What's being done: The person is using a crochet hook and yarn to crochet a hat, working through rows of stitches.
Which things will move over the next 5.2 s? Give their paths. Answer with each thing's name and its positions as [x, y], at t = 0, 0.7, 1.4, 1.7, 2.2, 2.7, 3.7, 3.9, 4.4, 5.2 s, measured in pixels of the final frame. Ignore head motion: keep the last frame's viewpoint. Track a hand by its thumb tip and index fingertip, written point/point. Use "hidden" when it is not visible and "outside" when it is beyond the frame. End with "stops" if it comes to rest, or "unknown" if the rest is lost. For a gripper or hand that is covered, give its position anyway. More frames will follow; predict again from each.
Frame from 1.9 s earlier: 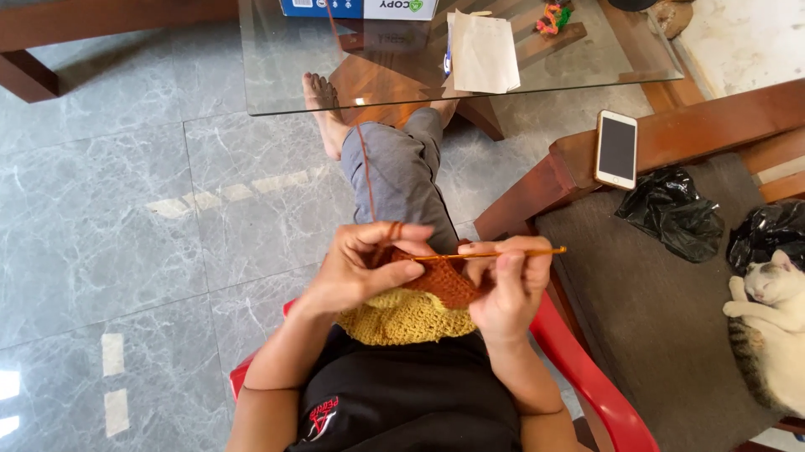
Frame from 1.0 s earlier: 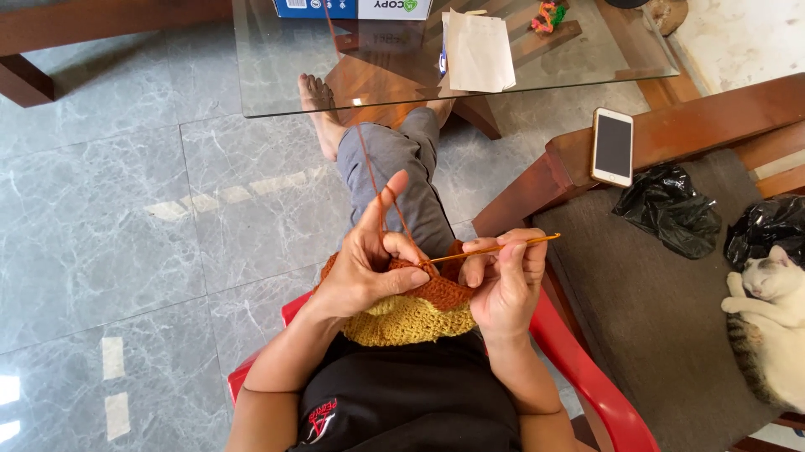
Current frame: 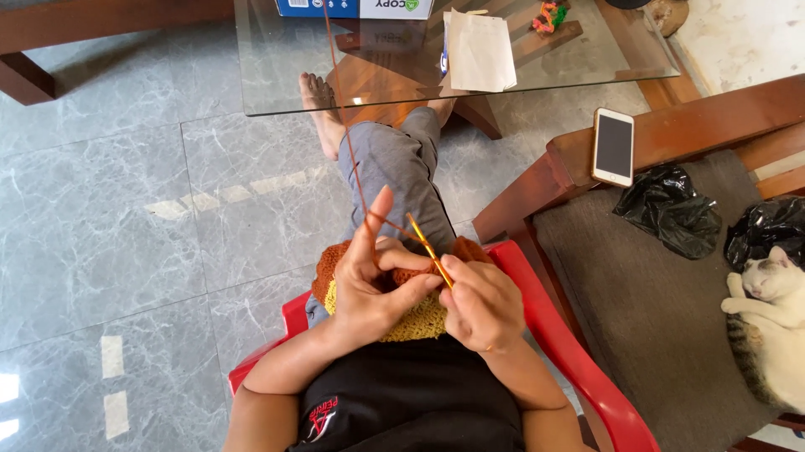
orange metal crochet hook: [440, 266] [497, 264] [434, 262] [512, 297] [495, 259] [492, 258] [512, 288] [483, 278] [439, 262] [471, 264]
left hand: [443, 282]/[384, 194] [415, 275]/[410, 208] [425, 269]/[413, 200] [416, 271]/[412, 239] [410, 263]/[417, 245] [392, 320]/[383, 178] [413, 281]/[395, 187] [411, 259]/[386, 180] [417, 279]/[398, 189] [423, 278]/[414, 191]
right hand: [443, 291]/[451, 288] [535, 265]/[521, 263] [441, 295]/[446, 293] [537, 314]/[529, 302] [526, 253]/[510, 252] [515, 250]/[504, 252] [536, 297]/[525, 292] [491, 278]/[494, 276] [459, 282]/[455, 288] [474, 266]/[463, 264]

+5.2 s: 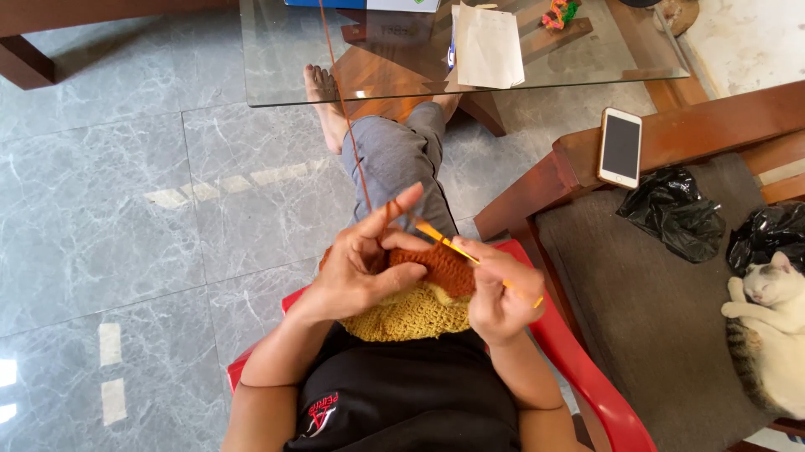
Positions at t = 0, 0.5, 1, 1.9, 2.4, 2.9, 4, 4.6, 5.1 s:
orange metal crochet hook: [475, 261] [483, 250] [475, 296] [501, 267] [485, 252] [483, 244] [499, 273] [452, 269] [497, 262]
rust-colored yarn strand: [360, 163] [355, 164] [349, 163] [348, 163] [331, 164] [363, 156] [343, 165] [361, 166] [351, 167]
left hand: [427, 275]/[420, 187] [414, 263]/[418, 207] [415, 247]/[405, 204] [419, 260]/[415, 235] [400, 226]/[404, 210] [443, 276]/[375, 169] [417, 260]/[404, 189] [419, 283]/[412, 194] [412, 276]/[413, 206]
right hand: [479, 264]/[468, 261] [517, 248]/[506, 245] [478, 282]/[470, 295] [533, 264]/[519, 265] [511, 235]/[499, 238] [513, 239]/[505, 239] [528, 275]/[518, 274] [473, 281]/[468, 285] [533, 259]/[527, 256]

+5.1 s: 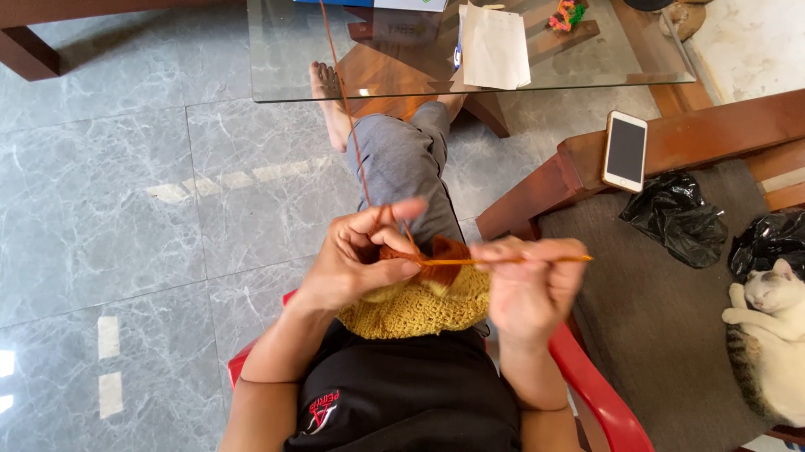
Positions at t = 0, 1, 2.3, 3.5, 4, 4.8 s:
orange metal crochet hook: [503, 261] [492, 244] [490, 273] [487, 241] [501, 266] [476, 295]
rust-colored yarn strand: [360, 163] [379, 157] [343, 131] [366, 160] [359, 160] [356, 158]
left hand: [417, 273]/[421, 203] [415, 303]/[362, 145] [406, 231]/[336, 149] [425, 261]/[428, 198] [420, 254]/[416, 205] [433, 260]/[426, 197]
right hand: [539, 259]/[533, 256] [525, 236]/[521, 236] [499, 274]/[502, 275] [527, 238]/[514, 236] [526, 258]/[522, 267] [468, 302]/[477, 303]

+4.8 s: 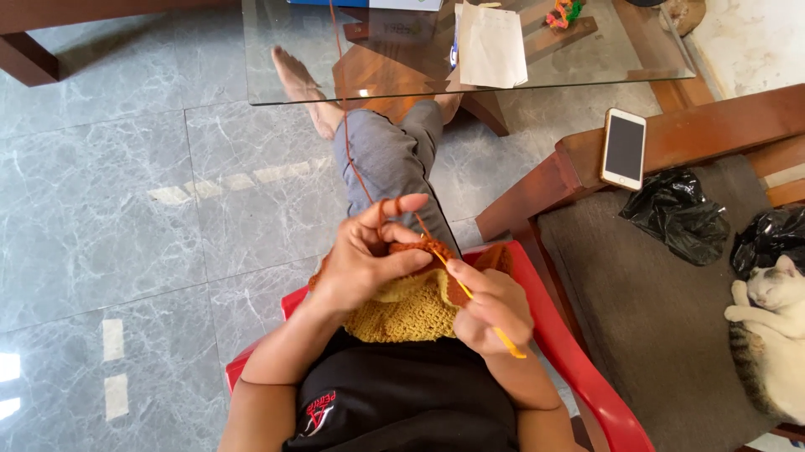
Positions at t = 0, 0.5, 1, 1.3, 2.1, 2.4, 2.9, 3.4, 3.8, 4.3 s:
orange metal crochet hook: [473, 296] [483, 299] [487, 256] [476, 263] [505, 256] [507, 271] [446, 308] [507, 308] [475, 267] [495, 251]
rust-colored yarn strand: [351, 161] [351, 162] [364, 162] [361, 160] [362, 161] [362, 162] [364, 160] [360, 165] [359, 163] [320, 153]
left hand: [430, 261]/[423, 198] [418, 255]/[416, 209] [432, 277]/[434, 215] [435, 270]/[407, 172] [420, 264]/[418, 199] [423, 260]/[419, 201] [421, 254]/[414, 193] [421, 271]/[423, 214] [431, 271]/[433, 217] [395, 234]/[355, 257]
right hand: [465, 303]/[474, 305] [496, 329]/[491, 311] [512, 255]/[503, 254] [485, 260]/[488, 262] [537, 256]/[525, 254] [530, 266]/[527, 268] [437, 318]/[441, 324] [523, 331]/[526, 315] [499, 267]/[498, 269] [523, 243]/[517, 242]

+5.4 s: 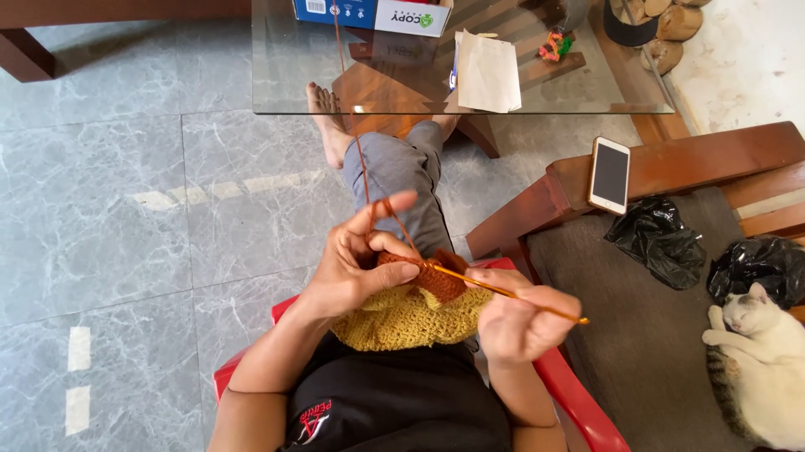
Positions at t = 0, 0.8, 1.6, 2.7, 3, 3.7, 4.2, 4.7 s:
orange metal crochet hook: [506, 293] [474, 285] [498, 268] [494, 275] [474, 264] [490, 263] [484, 270] [473, 276]
rust-colored yarn strand: [362, 161] [370, 164] [361, 169] [369, 174] [369, 172] [357, 183] [362, 183] [364, 172]
left hand: [418, 276]/[409, 195] [428, 284]/[421, 198] [440, 283]/[422, 204] [430, 292]/[435, 222] [438, 293]/[440, 221] [343, 303]/[364, 317] [375, 276]/[379, 297] [438, 273]/[427, 213]
right hand: [528, 305]/[525, 299] [486, 290]/[483, 292] [519, 266]/[523, 268] [525, 273]/[520, 269] [498, 268]/[497, 268] [526, 257]/[512, 255] [517, 264]/[503, 260] [474, 279]/[484, 278]

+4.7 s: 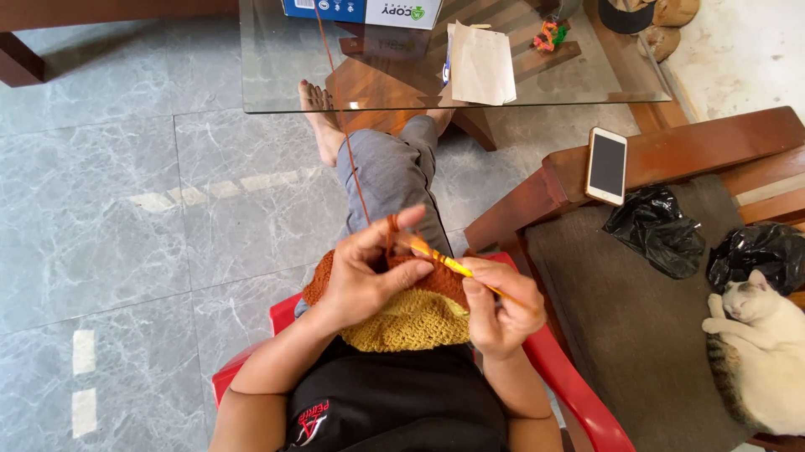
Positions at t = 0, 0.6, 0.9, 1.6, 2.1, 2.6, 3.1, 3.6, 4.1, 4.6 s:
orange metal crochet hook: [468, 272] [464, 268] [458, 248] [484, 247] [494, 258] [442, 295] [495, 294] [495, 267] [498, 278] [483, 288]
rust-colored yarn strand: [355, 171] [349, 167] [347, 167] [361, 168] [358, 173] [355, 170] [354, 171] [330, 170] [349, 160] [362, 164]
left hand: [432, 271]/[420, 211] [420, 263]/[413, 205] [422, 264]/[415, 194] [369, 239]/[412, 187] [419, 287]/[418, 198] [424, 280]/[410, 195] [413, 271]/[416, 225] [406, 253]/[388, 263] [408, 272]/[371, 159] [440, 299]/[389, 177]
right hand: [469, 276]/[479, 275] [470, 272]/[470, 272] [469, 273]/[466, 273] [505, 244]/[503, 243] [511, 251]/[509, 251] [445, 308]/[440, 310] [510, 295]/[512, 299] [516, 264]/[509, 265] [518, 278]/[512, 276] [484, 282]/[478, 283]

